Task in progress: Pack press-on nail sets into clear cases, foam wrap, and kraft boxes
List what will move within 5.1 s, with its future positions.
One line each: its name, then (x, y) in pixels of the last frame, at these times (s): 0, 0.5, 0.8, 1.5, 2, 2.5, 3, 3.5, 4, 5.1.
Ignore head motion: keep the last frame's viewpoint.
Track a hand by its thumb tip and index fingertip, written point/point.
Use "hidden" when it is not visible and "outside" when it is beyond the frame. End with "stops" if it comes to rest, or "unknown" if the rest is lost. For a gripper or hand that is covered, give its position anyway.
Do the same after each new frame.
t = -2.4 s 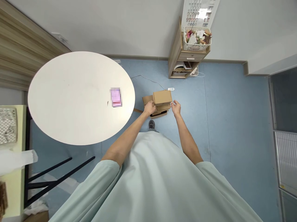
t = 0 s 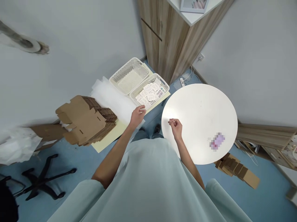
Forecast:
white card of press-on nails: hidden hidden hidden hidden hidden (171, 112) (182, 125) (188, 127) (193, 125) (192, 130)
left hand: (145, 110)/(146, 106) (153, 101)/(152, 94) (154, 103)/(153, 94) (149, 100)/(146, 90) (152, 103)/(148, 94) (169, 111)/(171, 109) (179, 118)/(184, 122) (185, 126)/(187, 124) (185, 122)/(184, 114) (187, 127)/(186, 118)
right hand: (170, 121)/(171, 121) (168, 124)/(169, 126) (166, 132)/(167, 134) (172, 132)/(172, 132) (183, 136)/(183, 136) (178, 129)/(182, 124) (177, 130)/(188, 120) (180, 129)/(193, 116) (189, 131)/(204, 119) (185, 135)/(211, 121)

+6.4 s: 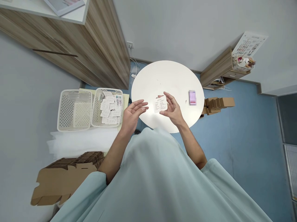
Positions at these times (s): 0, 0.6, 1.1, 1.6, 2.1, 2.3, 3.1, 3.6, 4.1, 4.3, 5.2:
white card of press-on nails: (161, 104) (155, 109) (148, 112) (148, 115) stops
clear hinged plastic case: hidden hidden hidden hidden hidden hidden hidden (74, 110) (135, 117) (147, 117) (158, 121)
left hand: (146, 107)/(144, 101) (156, 111)/(150, 104) (147, 112)/(143, 107) (139, 116)/(138, 111) (114, 116)/(113, 111) (96, 115)/(93, 109) (85, 103)/(89, 101) (82, 108)/(78, 108) (132, 116)/(131, 115) (146, 116)/(144, 115) (161, 127)/(157, 114)
right hand: (160, 113)/(161, 91) (153, 115)/(152, 97) (149, 116)/(144, 101) (146, 117)/(142, 104) (132, 116)/(129, 103) (121, 119)/(118, 105) (116, 124)/(114, 113) (116, 124)/(113, 113) (136, 123)/(131, 111) (149, 124)/(145, 113) (159, 130)/(157, 118)

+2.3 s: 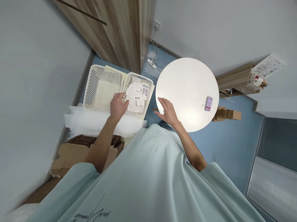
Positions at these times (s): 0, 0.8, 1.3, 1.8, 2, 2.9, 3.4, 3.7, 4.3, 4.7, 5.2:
clear hinged plastic case: hidden hidden (112, 92) (172, 113) (180, 116) (189, 122) (188, 120) (187, 120) (175, 121) (158, 124) (157, 122)
left hand: (130, 101)/(127, 94) (115, 84)/(117, 83) (120, 91)/(115, 90) (174, 113)/(167, 110) (184, 116)/(177, 113) (194, 129)/(187, 115) (189, 128)/(183, 115) (185, 128)/(181, 112) (177, 125)/(172, 115) (159, 128)/(153, 120) (157, 125)/(152, 118)
right hand: (155, 111)/(156, 97) (151, 115)/(152, 105) (153, 116)/(151, 104) (170, 119)/(169, 107) (178, 121)/(178, 111) (190, 130)/(186, 118) (195, 121)/(189, 118) (193, 117)/(188, 119) (182, 114)/(179, 117) (167, 112)/(168, 108) (169, 111)/(170, 110)

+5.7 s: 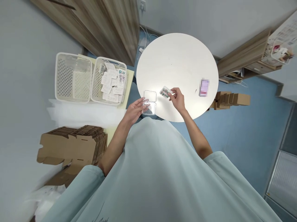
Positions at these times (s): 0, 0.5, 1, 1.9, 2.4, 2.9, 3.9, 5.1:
white card of press-on nails: (166, 93) (163, 102) (161, 106) (156, 105) (159, 103) (159, 103) (154, 101) (151, 103)
clear hinged plastic case: (149, 102) (161, 99) (161, 99) (157, 99) (159, 103) (159, 103) (154, 101) (151, 103)
left hand: (146, 106)/(145, 98) (157, 103)/(157, 94) (158, 104)/(158, 94) (152, 101)/(153, 94) (153, 96)/(157, 94) (156, 103)/(157, 95) (151, 105)/(148, 99) (137, 108)/(137, 105)
right hand: (168, 92)/(170, 91) (166, 102)/(168, 100) (163, 105)/(164, 102) (169, 88)/(168, 90) (165, 109)/(165, 106) (164, 109)/(165, 110) (155, 106)/(158, 110) (152, 107)/(151, 108)

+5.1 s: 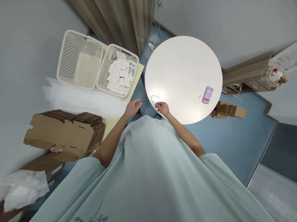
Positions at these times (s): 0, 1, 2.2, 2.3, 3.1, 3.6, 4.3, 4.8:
white foam wrap sheet: hidden (79, 99) (152, 85) (163, 82) (182, 87) (179, 87) (184, 86) (183, 88)
left hand: (142, 104)/(142, 101) (99, 119)/(101, 115) (157, 90)/(153, 81) (167, 88)/(164, 81) (184, 87)/(182, 82) (184, 73)/(179, 72) (183, 81)/(179, 74) (181, 81)/(178, 72)
right hand: (156, 105)/(155, 106) (110, 107)/(111, 106) (159, 104)/(161, 105) (167, 106)/(167, 107) (184, 87)/(185, 83) (181, 87)/(180, 89) (191, 84)/(188, 86) (188, 86)/(186, 88)

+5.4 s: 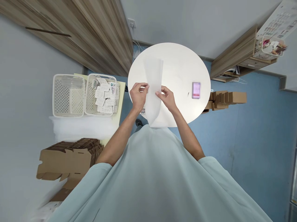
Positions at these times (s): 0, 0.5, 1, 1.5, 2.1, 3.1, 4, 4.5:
white card of press-on nails: (143, 111) (143, 111) (143, 111) (143, 111) (143, 111) (143, 111) (151, 108) (160, 111)
clear hinged plastic case: (143, 111) (143, 111) (143, 111) (143, 111) (143, 111) (143, 111) (151, 108) (160, 111)
white foam wrap sheet: (154, 91) (154, 91) (157, 83) (160, 80) (157, 81) (162, 88) (162, 91) (162, 91)
left hand: (149, 85)/(148, 85) (155, 89)/(153, 90) (143, 75)/(140, 78) (150, 76)/(146, 80) (153, 83)/(149, 84) (156, 105)/(153, 102) (150, 114)/(150, 107) (157, 115)/(160, 109)
right hand: (156, 91)/(156, 92) (152, 88)/(153, 87) (168, 80)/(170, 84) (171, 71)/(172, 77) (162, 86)/(165, 88) (169, 103)/(171, 103) (173, 113)/(174, 112) (173, 113)/(173, 114)

